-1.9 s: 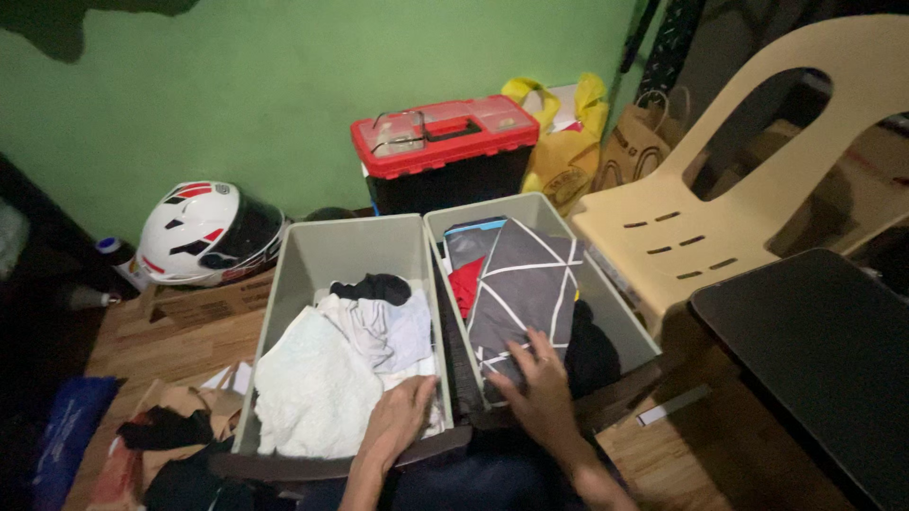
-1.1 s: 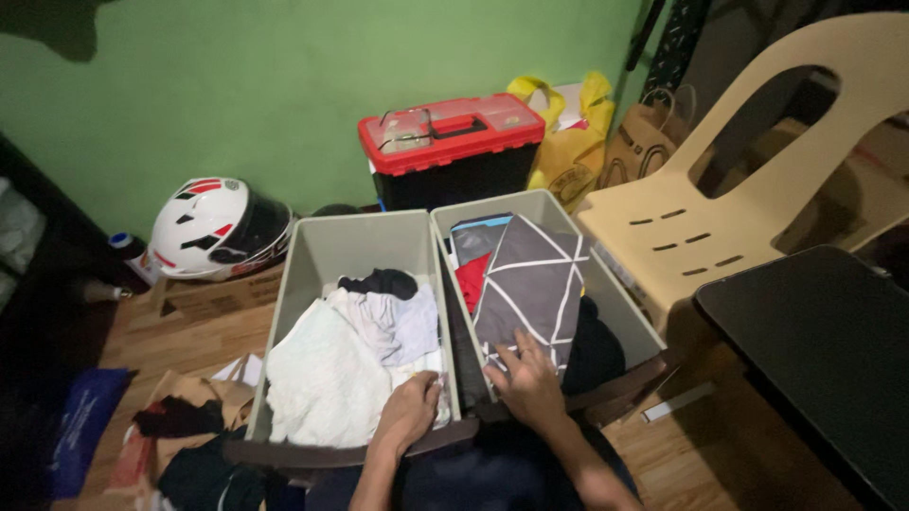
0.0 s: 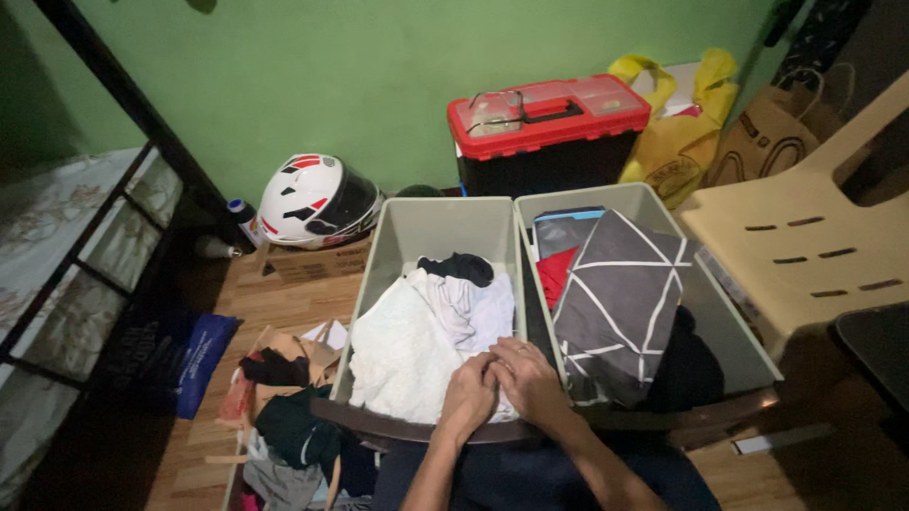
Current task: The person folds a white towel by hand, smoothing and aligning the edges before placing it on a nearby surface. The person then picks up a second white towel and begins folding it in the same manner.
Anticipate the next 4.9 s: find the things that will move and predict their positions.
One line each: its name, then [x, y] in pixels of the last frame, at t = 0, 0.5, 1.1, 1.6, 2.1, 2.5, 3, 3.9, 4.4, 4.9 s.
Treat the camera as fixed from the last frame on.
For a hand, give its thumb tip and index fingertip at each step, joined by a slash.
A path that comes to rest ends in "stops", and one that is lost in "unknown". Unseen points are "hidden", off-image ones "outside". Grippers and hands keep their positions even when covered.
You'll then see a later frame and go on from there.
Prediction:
white towel: [405, 353] [405, 353] [405, 353] [416, 346] [434, 334] [462, 326] [489, 321] [530, 314] [582, 256] [567, 331]
left hand: [493, 366]/[496, 357] [475, 356]/[479, 344] [384, 300]/[371, 286] [429, 313]/[407, 297] [437, 302]/[410, 274] [424, 311]/[443, 323] [461, 311]/[426, 297] [463, 300]/[435, 270] [444, 241]/[433, 215] [477, 416]/[470, 374]
right hand: [498, 367]/[496, 350] [487, 358]/[486, 340] [508, 273]/[495, 273] [452, 325]/[450, 306] [462, 320]/[453, 315] [507, 283]/[488, 275] [559, 268]/[526, 250] [651, 255]/[656, 253] [734, 215]/[747, 193] [654, 321]/[687, 315]

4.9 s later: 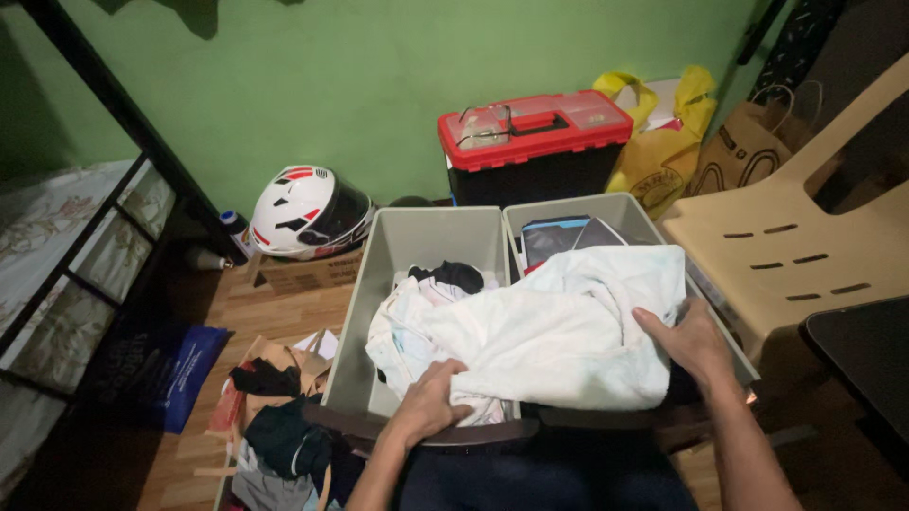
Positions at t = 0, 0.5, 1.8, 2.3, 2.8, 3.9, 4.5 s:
white towel: [557, 329] [549, 283] [533, 351] [533, 324] [538, 338] [541, 332] [531, 338]
left hand: [470, 411]/[463, 371] [385, 281]/[370, 262] [429, 324]/[410, 317] [356, 293]/[339, 272] [433, 338]/[443, 295] [404, 295]/[401, 287] [416, 281]/[409, 277]
right hand: [640, 319]/[671, 313] [711, 262]/[702, 253] [614, 290]/[621, 282] [711, 271]/[746, 249] [611, 300]/[599, 262] [670, 248]/[682, 240] [647, 301]/[643, 268]

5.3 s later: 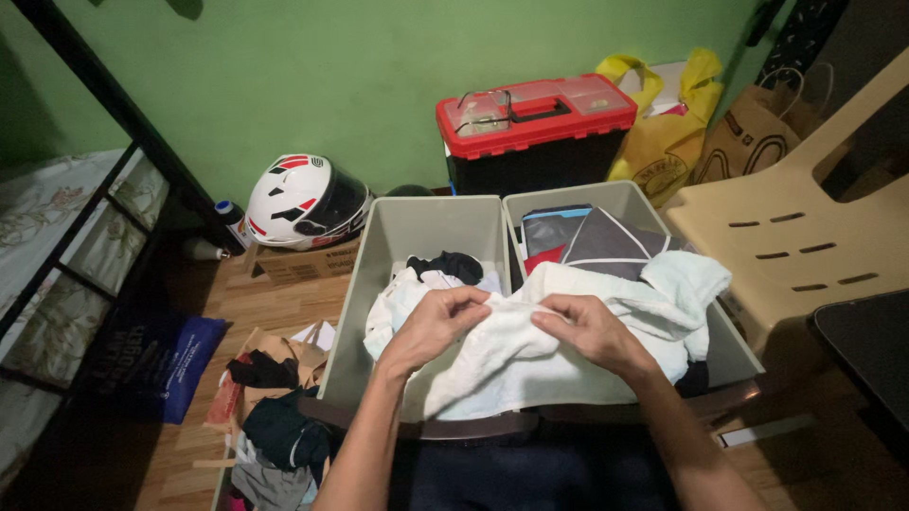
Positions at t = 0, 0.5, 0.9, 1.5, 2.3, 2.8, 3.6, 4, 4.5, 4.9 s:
white towel: [551, 345] [562, 343] [560, 340] [557, 332] [557, 325] [551, 311] [489, 277] [498, 266] [531, 313] [521, 320]
left hand: [490, 312]/[497, 309] [506, 350]/[505, 328] [453, 367]/[456, 359] [421, 336]/[424, 333] [448, 283]/[459, 271] [380, 258]/[389, 240] [289, 236]/[287, 221] [266, 255]/[264, 245] [503, 312]/[482, 271] [506, 304]/[517, 288]
right hand: [533, 323]/[528, 325] [556, 295]/[547, 295] [647, 259]/[640, 256] [720, 253]/[715, 252] [577, 285]/[583, 273] [510, 340]/[508, 341] [604, 323]/[602, 303] [709, 262]/[708, 247] [566, 295]/[559, 280] [584, 321]/[571, 294]

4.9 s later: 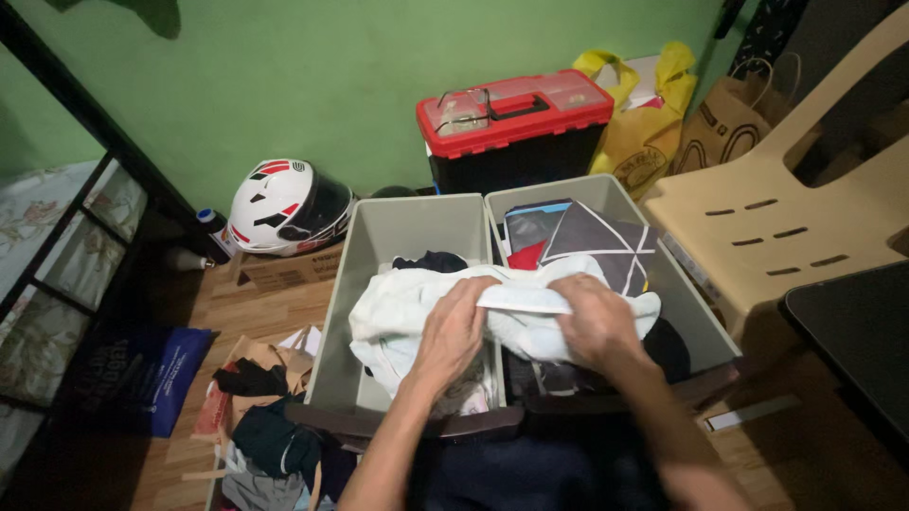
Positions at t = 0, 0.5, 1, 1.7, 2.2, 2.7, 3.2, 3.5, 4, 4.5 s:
white towel: [500, 315] [483, 328] [462, 339] [481, 319] [493, 320] [502, 327] [497, 361] [493, 362] [496, 374] [498, 378]
left hand: [483, 300]/[493, 284] [450, 312]/[453, 282] [507, 298]/[507, 288] [370, 248]/[379, 244] [368, 255]/[377, 250] [498, 334]/[504, 330] [599, 423]/[600, 415] [557, 420]/[570, 393] [468, 307]/[463, 294] [456, 379]/[435, 386]
right hand: [562, 314]/[549, 287] [581, 307]/[571, 299] [532, 333]/[526, 320] [644, 302]/[636, 296] [667, 279]/[657, 268] [696, 262]/[691, 257] [639, 312]/[632, 310] [603, 300]/[617, 296] [488, 292]/[507, 268] [477, 299]/[489, 285]

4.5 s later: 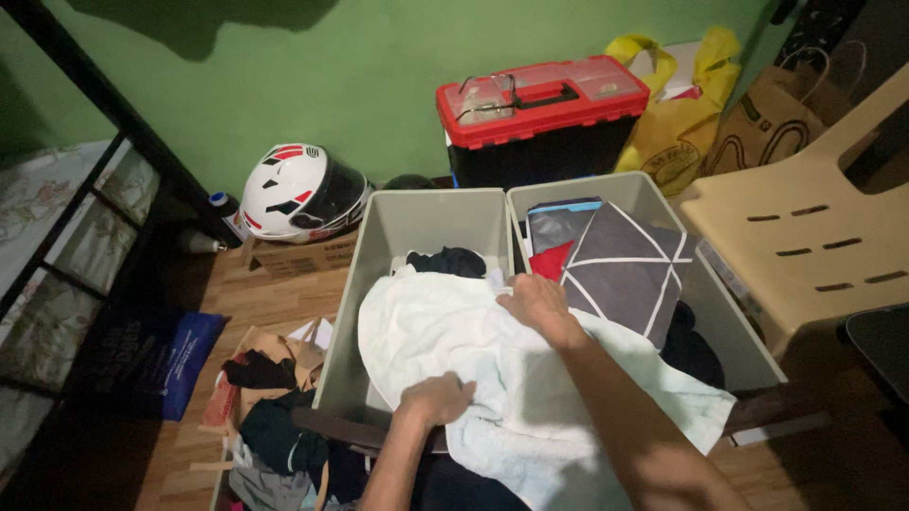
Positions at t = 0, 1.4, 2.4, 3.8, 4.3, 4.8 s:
white towel: [518, 383] [574, 245] [551, 375] [549, 386] [537, 382] [537, 364]
left hand: [474, 383]/[452, 388] [331, 267]/[324, 250] [443, 367]/[407, 356] [458, 361]/[436, 360] [433, 337]/[417, 346] [429, 304]/[411, 298]
right hand: [499, 300]/[512, 285] [862, 151]/[804, 166] [651, 311]/[680, 308] [640, 315]/[644, 307] [605, 285]/[624, 272] [618, 256]/[635, 238]

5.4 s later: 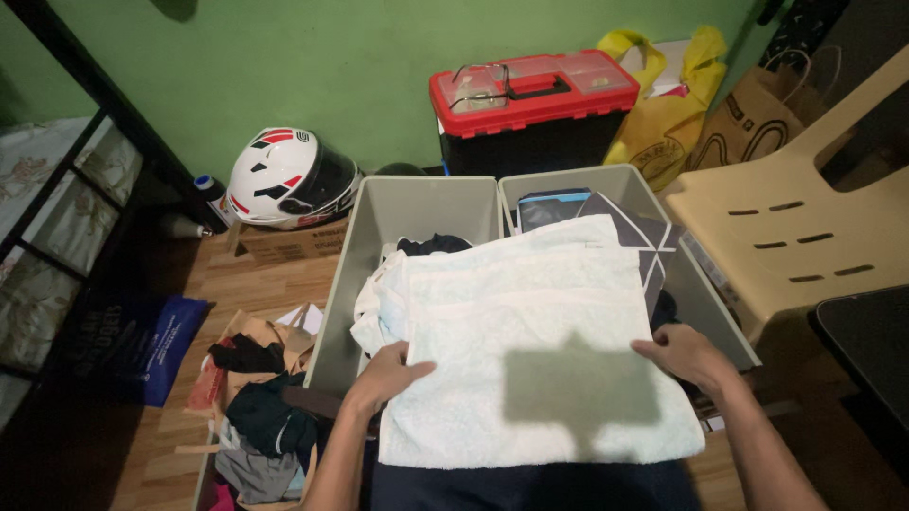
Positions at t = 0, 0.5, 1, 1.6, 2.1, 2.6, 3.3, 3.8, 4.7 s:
white towel: [528, 348] [530, 340] [525, 344] [531, 363] [535, 373] [535, 379] stops
left hand: [434, 366]/[426, 359] [418, 382]/[421, 372] [405, 371]/[413, 368] [398, 427]/[394, 436] [393, 487]/[398, 471] [392, 491]/[377, 490] [490, 407]/[468, 370] [518, 375]/[509, 336] [424, 365]/[417, 355]
right hand: [635, 346]/[654, 352] [653, 370]/[670, 377] [677, 360]/[686, 363] [678, 416]/[688, 399] [708, 449]/[721, 421] [706, 460]/[714, 444] [544, 406]/[563, 357] [523, 368]/[525, 331] [612, 347]/[624, 346]

